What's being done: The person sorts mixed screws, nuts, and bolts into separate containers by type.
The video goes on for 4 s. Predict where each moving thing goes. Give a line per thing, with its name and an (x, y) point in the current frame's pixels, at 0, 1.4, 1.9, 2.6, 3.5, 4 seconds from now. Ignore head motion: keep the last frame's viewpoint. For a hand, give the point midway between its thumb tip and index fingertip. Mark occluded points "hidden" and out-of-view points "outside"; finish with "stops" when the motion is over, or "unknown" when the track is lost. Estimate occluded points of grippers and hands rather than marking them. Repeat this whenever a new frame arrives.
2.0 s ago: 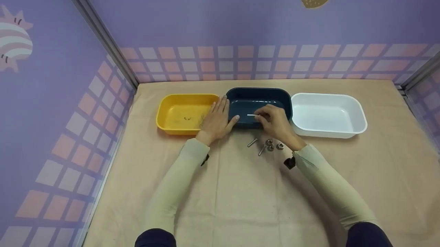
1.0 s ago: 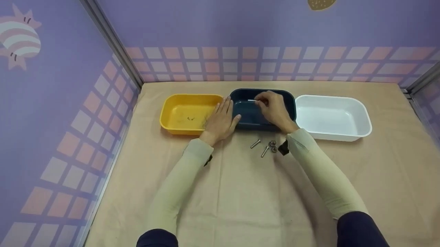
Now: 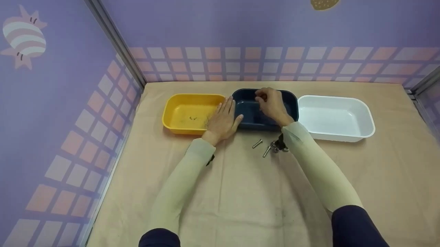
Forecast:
right hand: (253, 93) (256, 106) (257, 115) (257, 126) (257, 140) (256, 141)

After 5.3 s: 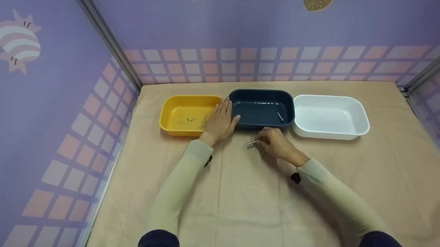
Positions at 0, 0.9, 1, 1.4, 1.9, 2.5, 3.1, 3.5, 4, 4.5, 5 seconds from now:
silver bolt: (254, 143) (253, 136) (252, 135) (253, 130) (252, 124) (252, 111) (253, 98) (253, 96) (251, 105) stops
right hand: (254, 139) (253, 134) (254, 133) (254, 128) (253, 121) (253, 108) (254, 96) (254, 95) (253, 92) (253, 94) (255, 99)

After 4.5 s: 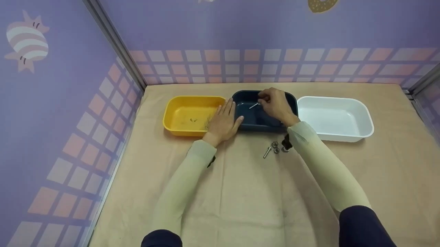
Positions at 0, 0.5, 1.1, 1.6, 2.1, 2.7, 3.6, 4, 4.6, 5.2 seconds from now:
silver bolt: (267, 152) (267, 152) (267, 152) (267, 152) (267, 152) (267, 152) (267, 153) (266, 152) (265, 147) (266, 142)
right hand: (257, 95) (258, 100) (264, 109) (266, 118) (265, 128) (265, 138) (264, 149) (264, 149) (265, 143) (265, 140)

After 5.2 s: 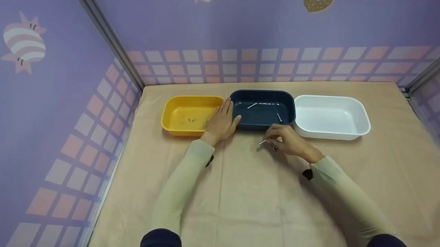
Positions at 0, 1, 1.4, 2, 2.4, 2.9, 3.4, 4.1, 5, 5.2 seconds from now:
silver bolt: (264, 141) (263, 133) (262, 126) (259, 118) (258, 113) (257, 105) (258, 102) (268, 105) stops
right hand: (263, 139) (263, 130) (262, 124) (260, 115) (259, 110) (259, 102) (259, 100) (259, 99) (269, 104) (274, 104)

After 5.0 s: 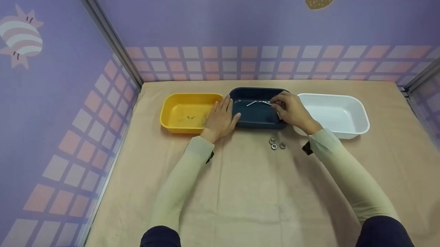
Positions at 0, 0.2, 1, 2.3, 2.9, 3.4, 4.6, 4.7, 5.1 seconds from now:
left hand: (234, 104) (235, 104) (255, 118) (267, 133) (269, 134) (269, 136) (272, 141) stops
right hand: (269, 102) (274, 102) (302, 107) (343, 118) (352, 115) stops

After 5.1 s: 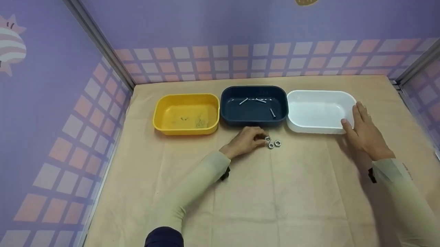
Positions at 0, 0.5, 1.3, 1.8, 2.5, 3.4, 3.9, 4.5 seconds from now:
silver hex nut: (267, 139) (274, 133) (288, 123) (302, 114) (313, 108) hidden hidden (302, 113)
left hand: (266, 138) (273, 133) (287, 123) (301, 114) (312, 106) (313, 100) (313, 102) (306, 107)

